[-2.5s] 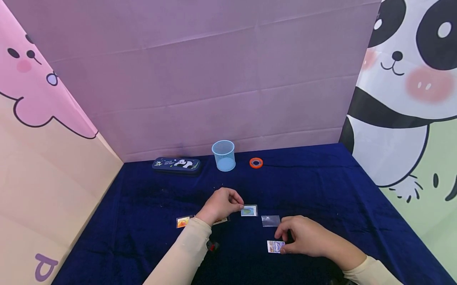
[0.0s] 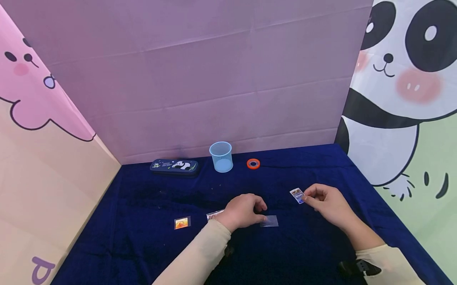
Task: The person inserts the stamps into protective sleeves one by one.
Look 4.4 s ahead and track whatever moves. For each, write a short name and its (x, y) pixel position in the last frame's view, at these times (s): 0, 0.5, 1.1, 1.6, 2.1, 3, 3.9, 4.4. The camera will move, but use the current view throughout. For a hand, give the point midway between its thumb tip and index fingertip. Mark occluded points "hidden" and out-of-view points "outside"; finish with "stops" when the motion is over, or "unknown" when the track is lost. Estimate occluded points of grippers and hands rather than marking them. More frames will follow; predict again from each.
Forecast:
blue and brown stamp: (298, 196) (299, 195) (298, 196) (298, 197) (296, 198) (280, 194) (255, 172) (254, 174)
clear plastic sleeve: (269, 221) (269, 221) (269, 222) (269, 218) (259, 205) (241, 183) (230, 170) (232, 173)
left hand: (273, 212) (277, 215) (276, 218) (276, 215) (266, 200) (246, 180) (232, 171) (235, 173)
right hand: (309, 195) (310, 194) (309, 196) (308, 196) (305, 195) (291, 189) (268, 168) (268, 169)

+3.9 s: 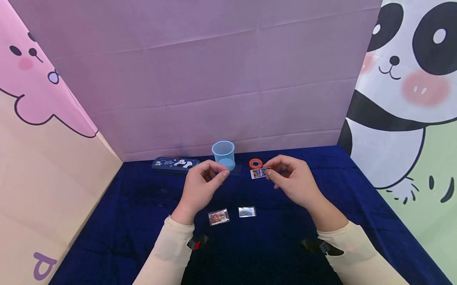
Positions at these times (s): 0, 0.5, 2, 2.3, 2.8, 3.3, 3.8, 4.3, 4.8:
blue and brown stamp: (259, 173) (259, 174) (256, 173) (255, 174) (254, 176) (253, 179) (251, 180) (250, 179) (248, 181)
clear plastic sleeve: (234, 170) (236, 172) (240, 176) (239, 176) (240, 176) (241, 179) (243, 180) stops
left hand: (236, 171) (239, 173) (243, 176) (243, 176) (243, 176) (244, 178) stops
right hand: (273, 169) (273, 170) (270, 171) (270, 172) (268, 173) (267, 175) (265, 177) stops

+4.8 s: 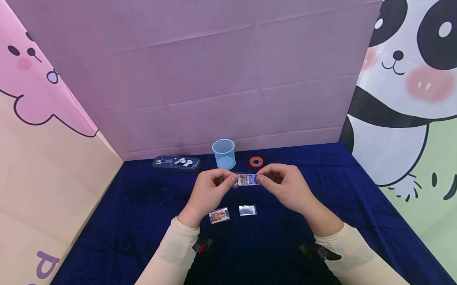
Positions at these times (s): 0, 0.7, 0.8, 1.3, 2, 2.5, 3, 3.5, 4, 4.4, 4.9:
clear plastic sleeve: (245, 179) (246, 180) (246, 180) (247, 181) (247, 180) (247, 181) (248, 182) (247, 181) (248, 182) (251, 182) (253, 184)
right hand: (265, 177) (264, 178) (263, 178) (264, 179) (264, 179) (265, 180) (265, 180) (265, 179) (266, 179) (268, 176) (275, 170)

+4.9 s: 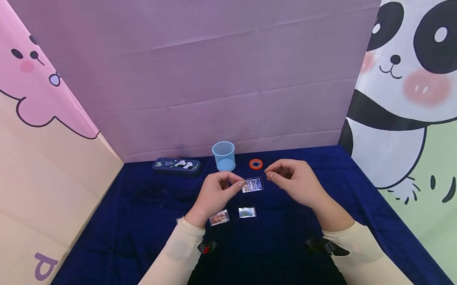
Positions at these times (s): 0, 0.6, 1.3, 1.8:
blue and brown stamp: (251, 185) (260, 190) (272, 200) (276, 205)
clear plastic sleeve: (253, 185) (262, 190) (273, 200) (277, 205)
left hand: (252, 181) (262, 186) (273, 194) (277, 198)
right hand: (274, 172) (284, 164) (294, 157) (300, 160)

